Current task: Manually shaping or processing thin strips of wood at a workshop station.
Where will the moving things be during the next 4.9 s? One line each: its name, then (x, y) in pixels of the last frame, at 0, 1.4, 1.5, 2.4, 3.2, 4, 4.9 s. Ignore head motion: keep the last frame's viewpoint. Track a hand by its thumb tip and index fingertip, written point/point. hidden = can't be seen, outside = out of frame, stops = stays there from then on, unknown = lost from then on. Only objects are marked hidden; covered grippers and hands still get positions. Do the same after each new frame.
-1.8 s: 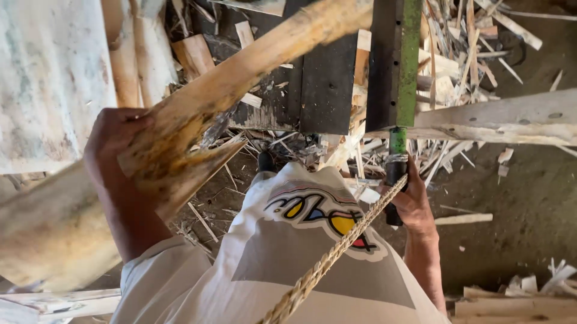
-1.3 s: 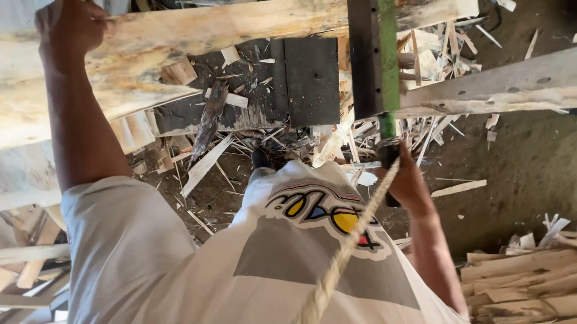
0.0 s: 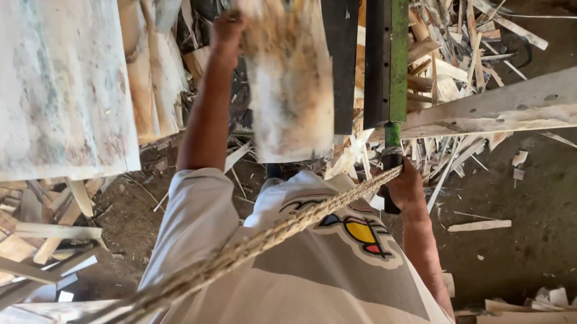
stained tan veneer piece: (288, 72) (331, 63) (330, 62) (316, 61) (332, 59) (324, 55) (326, 55)
green cutter blade lever: (389, 67) (383, 71) (381, 71) (378, 68) (384, 65) (389, 62) (394, 61)
left hand: (245, 23)/(246, 18) (311, 88)/(311, 78) (311, 83)/(311, 75) (296, 84)/(298, 72) (329, 110)/(304, 88) (312, 98)/(301, 77) (312, 106)/(300, 84)
right hand: (377, 170)/(381, 162) (374, 168)/(379, 150) (374, 170)/(381, 151) (365, 166)/(372, 154) (374, 162)/(377, 150) (381, 163)/(383, 151) (382, 163)/(386, 149)

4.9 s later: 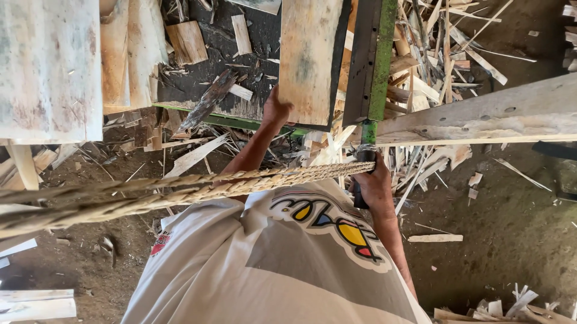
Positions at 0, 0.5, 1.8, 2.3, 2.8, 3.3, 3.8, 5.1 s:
stained tan veneer piece: (309, 57) (288, 55) (291, 78) (293, 91) (288, 75) (263, 44) (90, 204) hidden
left hand: (290, 106)/(280, 82) (267, 93)/(263, 75) (263, 125)/(260, 119) (276, 145)/(274, 132) (268, 136)/(267, 133) (265, 98)/(256, 87) (117, 248)/(104, 242) (72, 210)/(62, 205)
right hand: (353, 169)/(358, 155) (353, 171)/(358, 156) (327, 145)/(327, 131) (312, 126)/(317, 122) (304, 150)/(303, 138) (305, 151)/(306, 131) (211, 204)/(203, 198) (154, 212)/(153, 201)

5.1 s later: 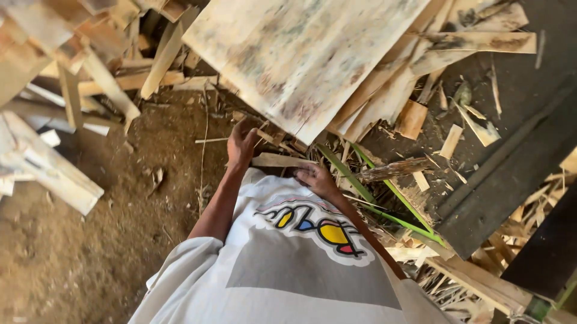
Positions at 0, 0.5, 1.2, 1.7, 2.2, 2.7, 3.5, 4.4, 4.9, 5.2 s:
wide mottled veneer sheet: (307, 50) (324, 47) (340, 34) (336, 45) (343, 41) (419, 86) (429, 104) (427, 102) (434, 71) (434, 71)
ragged veneer sheet with dark swirl: hidden hidden hidden (306, 25) (306, 25) (306, 25) (306, 25) (306, 25) (302, 27) (310, 38)
left hand: (252, 129)/(244, 120) (234, 93)/(212, 85) (235, 72)/(236, 80) (211, 81)/(231, 91) (223, 86)/(234, 79) (292, 144)/(303, 138) (338, 117)/(356, 143) (304, 106)/(306, 104) (290, 108)/(294, 111) (249, 91)/(239, 83)
right hand: (299, 175)/(297, 166) (323, 152)/(336, 145) (337, 134)/(360, 144) (355, 160)/(364, 165) (348, 152)/(371, 160) (452, 210)/(455, 201) (330, 98)/(329, 102) (408, 213)/(413, 218) (386, 203)/(381, 201) (345, 179)/(339, 178)

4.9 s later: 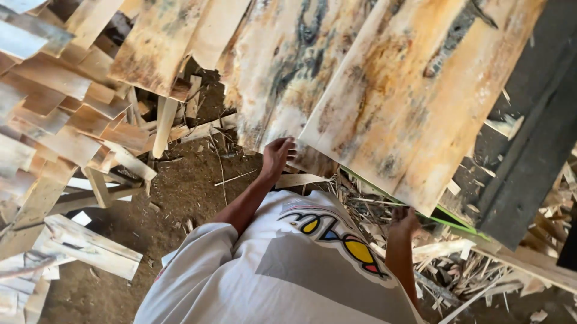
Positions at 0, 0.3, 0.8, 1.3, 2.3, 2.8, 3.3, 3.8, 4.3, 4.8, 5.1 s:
green cutter blade lever: (571, 252) (571, 252) (571, 252) (571, 252) (571, 252) (571, 252) (571, 252) (571, 252) (571, 252) outside outside
narrow bark-edged veneer strip: (160, 40) (160, 40) (155, 32) outside (346, 41) (418, 110) (472, 155) (561, 212) (546, 199) (523, 198) (514, 188)
ragged veneer sheet with dark swirl: (284, 67) (294, 74) (295, 44) stops
left hand: (292, 141)/(296, 143) (251, 136)/(240, 131) (167, 81)/(165, 87) (188, 86)/(192, 85) (323, 139)/(331, 127) (336, 170)/(335, 167) (373, 216)/(376, 210) (433, 250)/(436, 237) (420, 250)/(423, 237) (431, 246)/(416, 219) (436, 216)/(435, 212)
right hand: (414, 207)/(408, 207) (364, 193)/(358, 195) (311, 180)/(308, 178) (258, 115)/(260, 108) (355, 128)/(364, 120) (374, 183)/(382, 179) (399, 212)/(403, 204) (472, 252)/(484, 236) (452, 256)/(461, 246) outside/(567, 294) outside

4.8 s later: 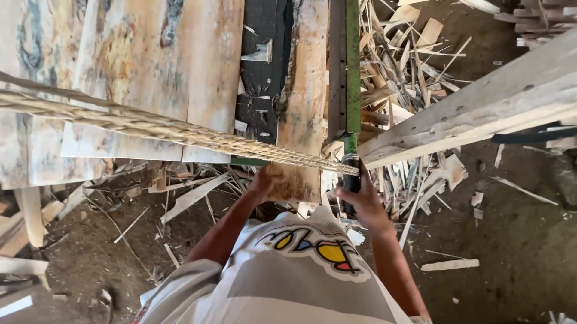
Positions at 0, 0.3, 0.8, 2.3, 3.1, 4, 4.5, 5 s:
green cutter blade lever: (346, 72) (347, 75) (351, 82) (343, 86) (344, 75) (334, 74) (343, 77) (322, 73)
narrow bark-edged veneer strip: (304, 99) (301, 94) (304, 96) (296, 102) (299, 111) (304, 114) (305, 111) (285, 122)
left hand: (285, 177)/(270, 162) (279, 150)/(282, 147) (288, 144)/(284, 143) (284, 156)/(277, 141) (276, 205)/(267, 189) (284, 209)/(283, 193) (285, 196)/(286, 191) (273, 193)/(272, 180)
right hand: (336, 190)/(344, 154) (337, 190)/(352, 154) (339, 191)/(354, 157) (331, 188)/(336, 176) (337, 181)/(343, 171) (335, 181)/(338, 166) (334, 179)/(338, 165) (319, 179)/(323, 166)

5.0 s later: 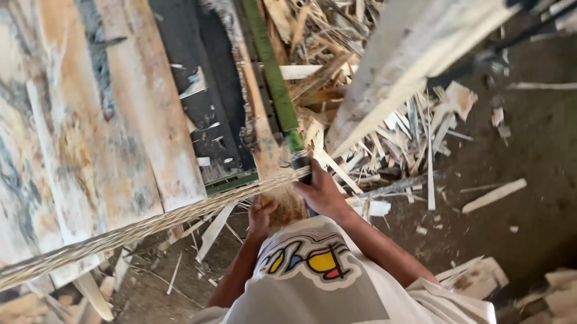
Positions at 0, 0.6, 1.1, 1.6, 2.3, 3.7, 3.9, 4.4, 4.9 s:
green cutter blade lever: (269, 72) (270, 74) (269, 79) (273, 88) (276, 89) (292, 84) (290, 90) (276, 96) (271, 99)
narrow bark-edged veneer strip: (261, 131) (258, 141) (258, 139) (264, 136) (252, 101) (280, 93) (277, 98) (256, 101) (249, 105)
left hand: (276, 202)/(272, 188) (272, 194)/(270, 187) (273, 197)/(270, 187) (263, 193)/(266, 184) (265, 143)/(259, 135) (288, 141)/(277, 123) (284, 145)/(272, 126) (269, 144)/(256, 125) (264, 144)/(248, 126)
right hand: (296, 183)/(299, 166) (293, 185)/(297, 163) (296, 189)/(305, 162) (298, 194)/(307, 174) (304, 195)/(314, 170) (329, 193)/(332, 171) (325, 192)/(327, 175) (302, 191)/(311, 171) (297, 194)/(308, 170)

